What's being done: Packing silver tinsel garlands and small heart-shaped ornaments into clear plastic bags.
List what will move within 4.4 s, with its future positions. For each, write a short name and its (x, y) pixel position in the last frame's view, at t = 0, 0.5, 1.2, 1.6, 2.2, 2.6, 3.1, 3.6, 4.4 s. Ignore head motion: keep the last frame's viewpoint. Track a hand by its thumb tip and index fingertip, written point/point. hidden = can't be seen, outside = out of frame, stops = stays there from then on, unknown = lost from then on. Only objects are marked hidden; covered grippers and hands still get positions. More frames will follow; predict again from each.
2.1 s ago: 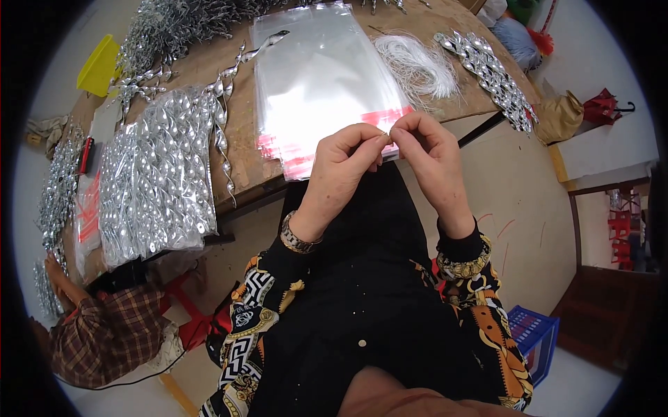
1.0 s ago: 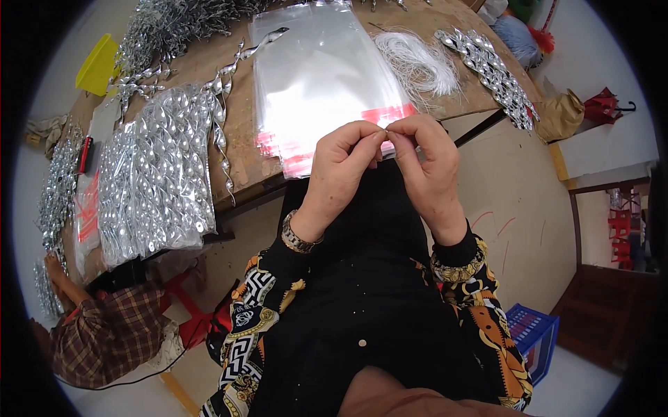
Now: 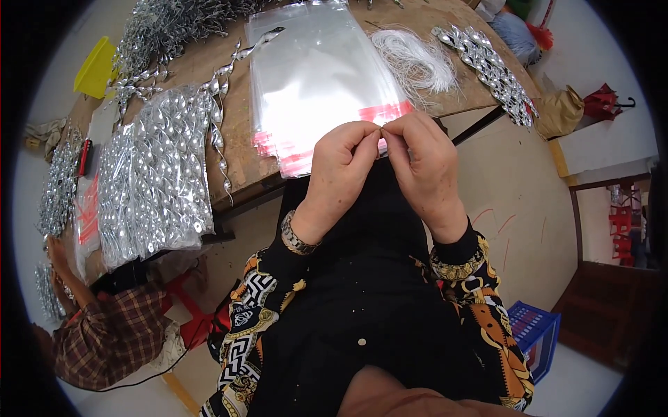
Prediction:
silver spiral ornament: hidden (380, 150) (381, 135) hidden hidden hidden hidden hidden hidden
thin white string: (380, 127) (379, 129) (382, 130) (390, 132) (416, 118) (422, 124) (424, 119) (419, 122) (424, 116)
left hand: (375, 137)/(380, 138) (373, 131)/(382, 137) (372, 130)/(383, 136) (376, 134)/(386, 143) (364, 131)/(370, 141) (397, 142)/(401, 148) (393, 138)/(400, 144) (396, 142)/(403, 152) (390, 136)/(398, 142)
right hand: (394, 132)/(396, 130) (393, 131)/(393, 129) (394, 129)/(392, 127) (405, 121)/(398, 121) (479, 95)/(475, 91) (456, 96)/(456, 96) (455, 91)/(455, 76) (446, 86)/(444, 74) (463, 82)/(462, 73)

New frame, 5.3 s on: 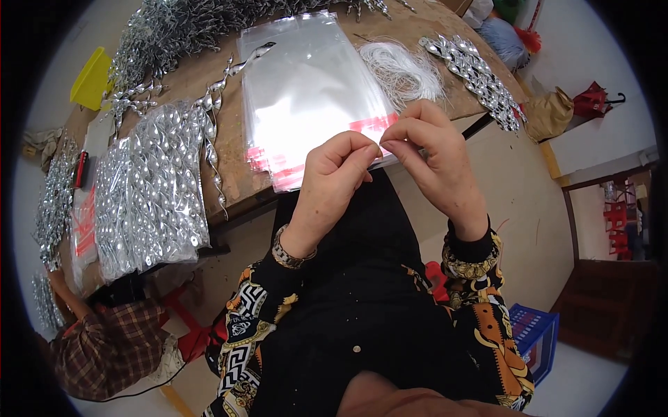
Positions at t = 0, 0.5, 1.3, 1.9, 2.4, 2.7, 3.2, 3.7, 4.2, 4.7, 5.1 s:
silver spiral ornament: hidden hidden (372, 166) (358, 176) (397, 164) (469, 89) (478, 80) hidden hidden hidden hidden
silver spiral ornament: (227, 76) (227, 76) (227, 76) (227, 76) (227, 76) (227, 76) (227, 76) (227, 76) (227, 76) (223, 87) (258, 75)
thin white string: (380, 145) (395, 133) (401, 129) (306, 107) hidden hidden hidden hidden hidden hidden hidden
left hand: (372, 147)/(379, 154) (365, 151)/(372, 155) (382, 170)/(389, 158) (304, 110)/(306, 91) (319, 113)/(310, 91) (332, 133)/(338, 120) (341, 139)/(352, 132) (342, 137)/(353, 130) (316, 135)/(327, 127) (310, 140)/(320, 131) (286, 130)/(301, 121)
right hand: (395, 144)/(392, 137) (422, 120)/(420, 118) (429, 107)/(429, 107) (366, 166)/(364, 156) (397, 156)/(396, 158) (471, 92)/(471, 92) (484, 71)/(488, 71) (457, 60)/(459, 58) (309, 66)/(305, 57) (260, 63)/(256, 63) (304, 62)/(299, 59)

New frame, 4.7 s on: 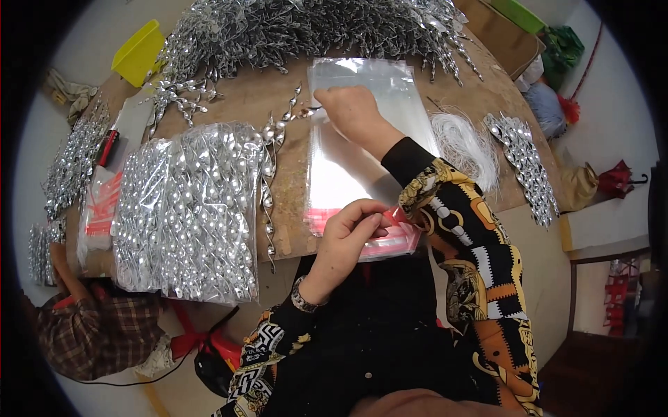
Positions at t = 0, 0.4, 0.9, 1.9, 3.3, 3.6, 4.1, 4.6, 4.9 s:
silver spiral ornament: (287, 119) (339, 131) (400, 246) (393, 224) (420, 234) (404, 231) (401, 231) (394, 228) (400, 231)
thin white string: hidden hidden hidden (475, 160) (455, 207) (447, 208) (438, 225) (439, 213) (454, 210)
left hand: (376, 216)/(386, 207) (354, 199)/(369, 191) (404, 213)/(415, 206) (407, 205)/(412, 196) (444, 218)/(448, 219) (427, 211)/(430, 220) (423, 215)/(427, 225) (411, 206)/(421, 218) (400, 195)/(425, 213)
right hand: (332, 106)/(328, 104) (387, 129)/(384, 126) (424, 241)/(424, 230) (480, 159)/(482, 157) (478, 177)/(474, 179) (478, 185)/(474, 187) (453, 221)/(451, 197) (453, 218)/(452, 219) (466, 218)/(465, 217)

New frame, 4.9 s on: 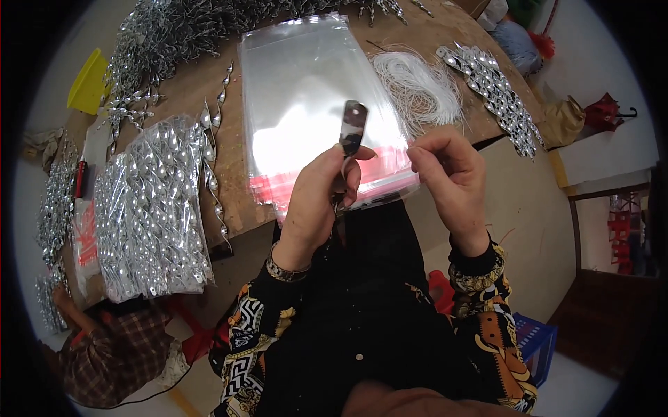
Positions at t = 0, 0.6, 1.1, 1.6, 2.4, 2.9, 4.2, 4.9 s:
silver spiral ornament: (340, 182) (357, 178) (360, 179) (365, 182) (383, 189) (395, 203) (350, 210) (341, 222)
thin white string: (398, 147) (396, 141) (394, 139) (396, 144) (409, 159) (399, 198) (387, 210) (392, 223)
left hand: (331, 144)/(370, 158) (361, 163)/(372, 163) (365, 165)/(373, 165) (370, 171)/(376, 168) (390, 194)/(391, 180) (383, 210)/(392, 193) (331, 179)/(341, 179) (292, 168)/(304, 163)
right hand: (415, 154)/(413, 153) (412, 157)/(414, 158) (412, 156)/(416, 157) (410, 155)/(413, 158) (420, 163)/(418, 160) (412, 198)/(409, 196) (424, 224)/(415, 217) (453, 241)/(452, 237)

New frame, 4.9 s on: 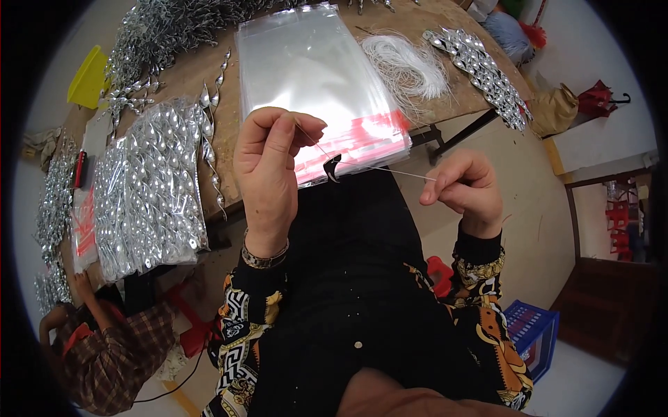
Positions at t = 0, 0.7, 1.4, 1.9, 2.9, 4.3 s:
thin white string: (380, 170) (384, 162) (360, 179) (366, 176) (359, 172) (362, 143)
left hand: (284, 121)/(295, 116) (277, 119)/(288, 115) (333, 129)/(334, 108) (354, 130)/(358, 114) (345, 134)/(353, 131) (355, 145)/(361, 142)
right hand: (443, 193)/(442, 186) (458, 170)/(460, 166) (372, 144)/(366, 132) (377, 143)/(371, 132) (378, 137)/(375, 138) (371, 145)/(365, 143)

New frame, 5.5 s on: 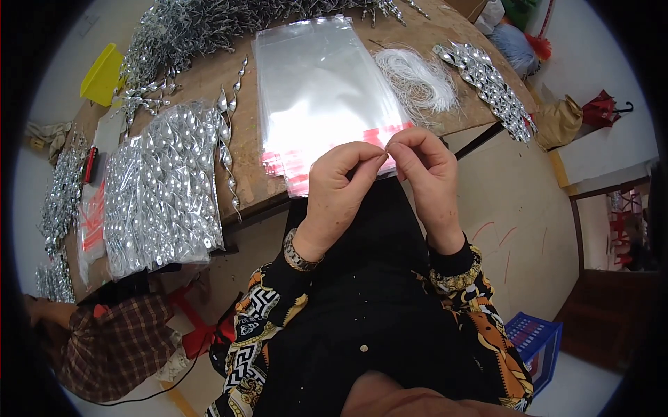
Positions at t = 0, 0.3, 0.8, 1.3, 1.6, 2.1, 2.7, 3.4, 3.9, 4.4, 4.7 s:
thin white string: (387, 152) (389, 152) (383, 166) (389, 153) (392, 151) (389, 155) (387, 142) (377, 136) (371, 141) (374, 148) (380, 155)
left hand: (379, 161)/(379, 155) (379, 161)/(380, 159) (384, 159)/(394, 152) (373, 151)/(380, 153) (376, 157)/(382, 157) (380, 160)/(384, 155) (369, 149)/(376, 149) (367, 145)/(375, 145) (372, 147)/(382, 147) (371, 150)/(381, 152) (370, 150)/(380, 153)
right hand: (394, 148)/(392, 148) (398, 147)/(394, 147) (398, 146)/(399, 149) (422, 131)/(402, 129) (422, 130)/(402, 129) (402, 149)/(405, 152) (412, 133)/(406, 138) (389, 156)/(390, 154) (392, 166)/(390, 165) (389, 169)/(388, 164) (394, 156)/(395, 153)

